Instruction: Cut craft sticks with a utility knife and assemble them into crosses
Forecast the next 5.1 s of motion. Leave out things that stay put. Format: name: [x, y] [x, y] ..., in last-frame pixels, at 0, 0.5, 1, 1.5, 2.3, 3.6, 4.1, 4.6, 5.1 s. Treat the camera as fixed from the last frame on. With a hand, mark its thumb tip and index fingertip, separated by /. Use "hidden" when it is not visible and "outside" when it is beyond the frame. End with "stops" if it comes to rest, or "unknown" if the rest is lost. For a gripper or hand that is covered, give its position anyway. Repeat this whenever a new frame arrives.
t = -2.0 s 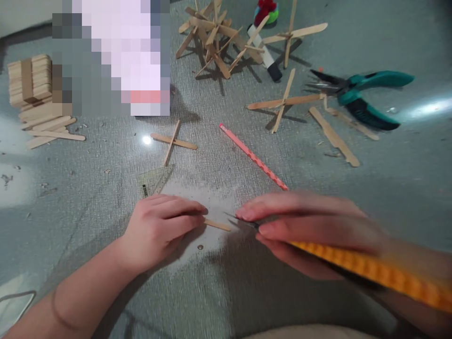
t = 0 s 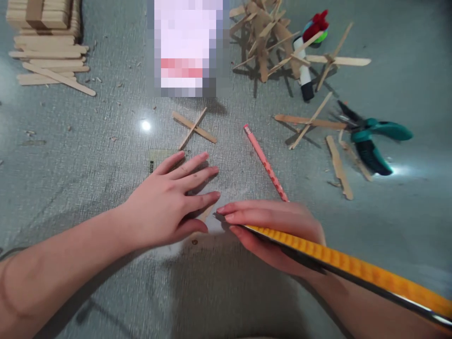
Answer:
yellow utility knife: [332, 263] [319, 261] [300, 273] [296, 274] [280, 266] [271, 274] [275, 270] [279, 267] [274, 268]
right hand: [234, 223]/[225, 224] [226, 223]/[216, 226] [225, 230]/[213, 233] [225, 232]/[215, 235] [225, 232]/[212, 233] [223, 235]/[210, 233] unknown

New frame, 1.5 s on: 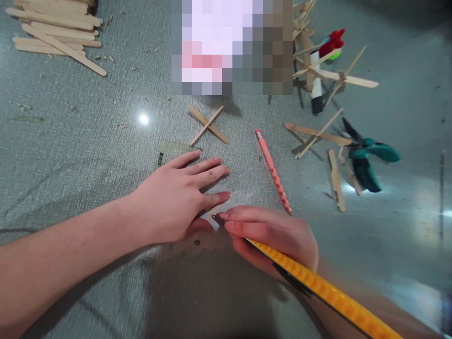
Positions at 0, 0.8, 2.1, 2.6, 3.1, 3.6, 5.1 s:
yellow utility knife: [309, 282] [292, 272] [282, 280] [287, 276] [291, 273] [287, 274] [277, 282]

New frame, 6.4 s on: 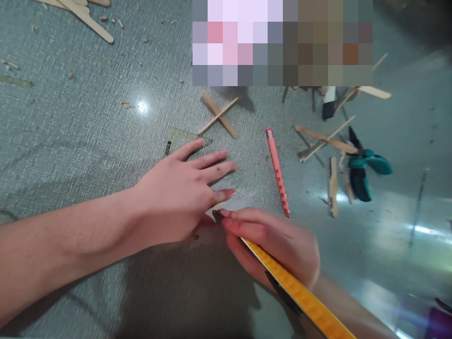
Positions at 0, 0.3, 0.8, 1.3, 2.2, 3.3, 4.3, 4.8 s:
yellow utility knife: [290, 285] [290, 284] [336, 271] [331, 270] [306, 274] [304, 277] [312, 276] [300, 281]
left hand: [207, 222]/[232, 196] [206, 219]/[233, 196] [221, 206]/[225, 192] [212, 192]/[208, 201] [211, 191]/[206, 205] [217, 195]/[206, 202] stops
right hand: [228, 230]/[219, 232] [231, 229]/[225, 231] [242, 219]/[242, 217] [237, 218]/[235, 214] [232, 225]/[225, 218] [234, 223]/[226, 220] [232, 224]/[227, 218] [231, 226]/[224, 226]

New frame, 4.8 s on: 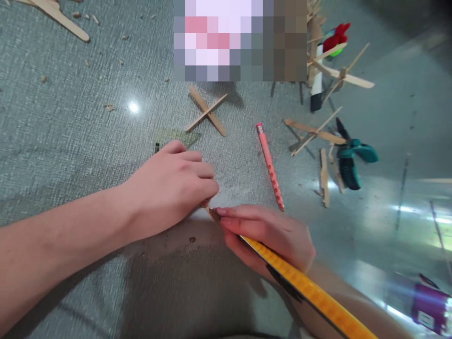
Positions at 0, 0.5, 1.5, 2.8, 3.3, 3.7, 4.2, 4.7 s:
notched wooden craft stick: [209, 211] [212, 214] [209, 221] [228, 203] [214, 209] [211, 207] [212, 209] [212, 212]
yellow utility knife: [297, 281] [331, 271] [352, 255] [371, 252] [361, 253] [336, 267] [338, 276] [312, 280]
left hand: [212, 198]/[200, 202] [212, 199]/[200, 201] [210, 208]/[202, 210] [209, 210]/[219, 205] [202, 196]/[201, 203] [201, 196]/[200, 205] [204, 201]/[199, 204] [202, 203]/[199, 211]
right hand: [226, 227]/[219, 228] [239, 220]/[238, 220] [240, 222]/[243, 224] [247, 218]/[251, 221] [238, 212]/[242, 212] [233, 216]/[226, 220] [235, 220]/[227, 223] [227, 224]/[218, 227]

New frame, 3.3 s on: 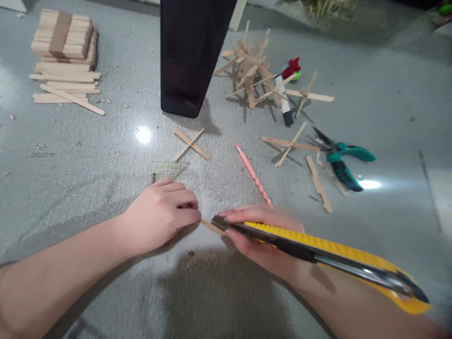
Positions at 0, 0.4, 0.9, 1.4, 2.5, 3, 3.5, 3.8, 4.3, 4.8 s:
yellow utility knife: [321, 253] [302, 268] [301, 275] [280, 279] hidden [261, 289] [265, 294] [262, 294] [261, 297] [286, 298]
right hand: [226, 225]/[225, 224] [222, 229]/[213, 232] [224, 232]/[212, 235] [219, 237]/[205, 238] unknown

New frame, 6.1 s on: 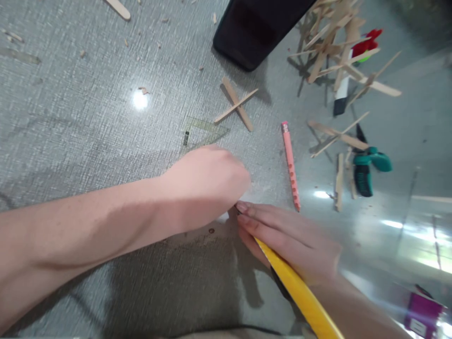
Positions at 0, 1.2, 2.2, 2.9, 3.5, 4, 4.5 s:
notched wooden craft stick: hidden [230, 199] [237, 203] [241, 193] [228, 205] stops
yellow utility knife: [295, 287] [305, 295] [327, 304] [377, 261] [348, 274] stops
left hand: [217, 192]/[219, 202] [217, 188]/[220, 198] [231, 189]/[225, 201] [230, 203]/[219, 204] [235, 216]/[233, 201] [229, 217]/[241, 200] [231, 215]/[240, 201]
right hand: [245, 226]/[232, 222] [241, 211]/[238, 213] [256, 232]/[249, 226] [266, 216]/[277, 215] [250, 219]/[249, 224] [251, 219]/[251, 224] [252, 221]/[253, 224]

